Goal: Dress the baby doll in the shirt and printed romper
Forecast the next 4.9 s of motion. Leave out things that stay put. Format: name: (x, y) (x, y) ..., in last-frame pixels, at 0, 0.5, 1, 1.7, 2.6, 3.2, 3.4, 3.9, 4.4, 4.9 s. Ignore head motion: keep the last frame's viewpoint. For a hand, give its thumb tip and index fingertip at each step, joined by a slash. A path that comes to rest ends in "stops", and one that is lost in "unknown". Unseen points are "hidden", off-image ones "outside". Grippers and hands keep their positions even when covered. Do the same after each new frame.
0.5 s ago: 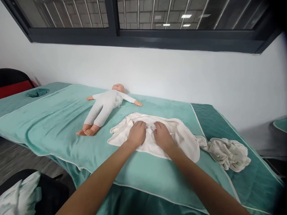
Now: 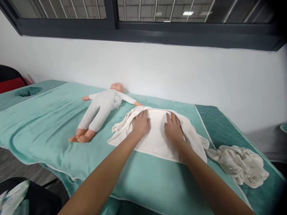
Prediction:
white printed baby shirt: (157, 133) (157, 129) (156, 128) (156, 130) (166, 127) (169, 128) (169, 128) (169, 127) (171, 128) (168, 128)
left hand: (149, 118)/(147, 110) (151, 114)/(147, 109) (149, 124)/(145, 118) (119, 132)/(117, 129) (149, 137)/(151, 136) (152, 137)/(151, 136) (153, 139)/(152, 141) (152, 138)/(152, 139) (147, 133)/(148, 133) (123, 128)/(121, 126)
right hand: (167, 123)/(168, 114) (163, 118)/(166, 112) (162, 130)/(166, 122) (160, 163)/(163, 146) (143, 114)/(145, 116) (154, 114)/(155, 112) (153, 116)/(153, 114) (149, 110)/(149, 106) (151, 113)/(151, 109) (142, 113)/(142, 106)

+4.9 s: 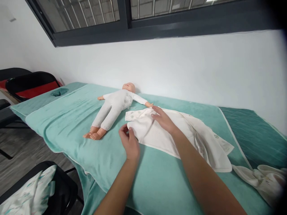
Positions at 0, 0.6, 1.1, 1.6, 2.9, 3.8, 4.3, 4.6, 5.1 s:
white printed baby shirt: (182, 133) (179, 131) (177, 131) (176, 131) (174, 129) (171, 132) stops
left hand: (131, 129)/(130, 126) (143, 132)/(146, 130) (135, 128)/(135, 128) (133, 129)/(135, 127) (129, 128)/(129, 122) (141, 131)/(142, 130) (140, 129)/(141, 129) stops
right hand: (153, 114)/(152, 106) (149, 117)/(148, 113) (148, 117)/(146, 115) (148, 114)/(144, 112) (148, 109)/(147, 105) (212, 129)/(215, 128) (234, 125)/(236, 123) (226, 132)/(234, 131) (205, 129)/(205, 120)

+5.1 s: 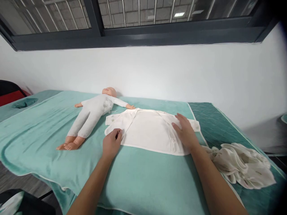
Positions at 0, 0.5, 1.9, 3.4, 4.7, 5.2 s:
baby doll with white cloth body: (96, 109) (96, 109) (96, 109) (153, 125) (155, 128) (157, 129)
left hand: (121, 131)/(122, 132) (121, 131)/(122, 132) (72, 123)/(74, 121) unknown
right hand: (175, 123)/(175, 116) (164, 129)/(165, 121) (117, 115)/(120, 108) (152, 101)/(159, 100) (126, 114)/(132, 113) (129, 115)/(135, 115)

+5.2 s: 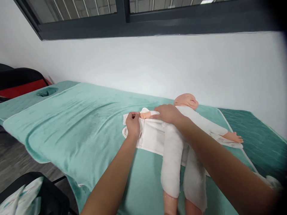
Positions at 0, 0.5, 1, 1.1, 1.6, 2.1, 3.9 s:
white printed baby shirt: (173, 142) (171, 139) (170, 138) (170, 137) (179, 137) (187, 139) (191, 138)
baby doll with white cloth body: (186, 136) (184, 132) (183, 134) (183, 133) (182, 132) (174, 133) (170, 129)
left hand: (139, 113)/(139, 115) (148, 116)/(150, 118) (143, 118)/(143, 117) (146, 118)/(146, 118) (170, 109)/(168, 110) (178, 114)/(177, 112) (207, 122)/(212, 121)
right hand: (151, 116)/(157, 116) (151, 115)/(154, 112) (192, 114)/(192, 111) (203, 119)/(203, 118) (199, 120)/(198, 116) (189, 124)/(187, 115) (194, 130)/(185, 122)

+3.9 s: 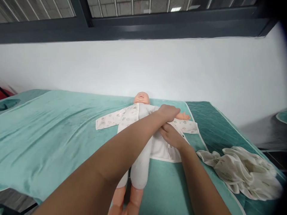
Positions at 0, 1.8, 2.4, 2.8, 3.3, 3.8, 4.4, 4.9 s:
white printed baby shirt: (157, 134) (152, 126) (143, 127) (140, 127) (139, 129) (140, 127) (144, 128) (143, 128)
baby doll with white cloth body: (140, 128) (138, 135) (136, 138) stops
left hand: (171, 117)/(175, 116) (162, 104)/(158, 103) (141, 104)/(143, 100) (140, 104)/(141, 104) (117, 138)/(120, 134) (119, 153)/(121, 145) (121, 147)/(124, 150) (118, 151)/(121, 143)
right hand: (156, 127)/(151, 120) (159, 125)/(156, 112) (157, 123)/(154, 120) (153, 132)/(148, 128) (161, 122)/(159, 121) (160, 145)/(160, 145) (164, 147)/(165, 143) (164, 149)/(164, 139)

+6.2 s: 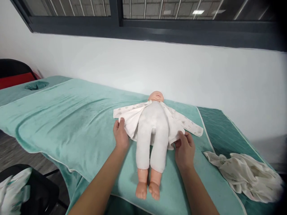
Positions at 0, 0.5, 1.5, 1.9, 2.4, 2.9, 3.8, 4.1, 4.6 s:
white printed baby shirt: (155, 122) (155, 124) (156, 117) (159, 112) (159, 113) stops
baby doll with white cloth body: (154, 125) (154, 125) (155, 122) (158, 114) stops
left hand: (124, 119)/(125, 126) (126, 127)/(123, 123) (144, 114)/(144, 112) (149, 106)/(148, 105) (140, 109)/(141, 108) (137, 108)/(136, 108) (134, 115)/(134, 111) (133, 115)/(132, 111) (135, 117)/(135, 113)
right hand: (180, 132)/(179, 136) (201, 145)/(200, 147) (170, 115)/(170, 116) (173, 107)/(172, 108) (175, 115)/(176, 111) (181, 112)/(181, 111) (186, 128)/(189, 126) (188, 134)/(193, 131) (190, 141)/(193, 137)

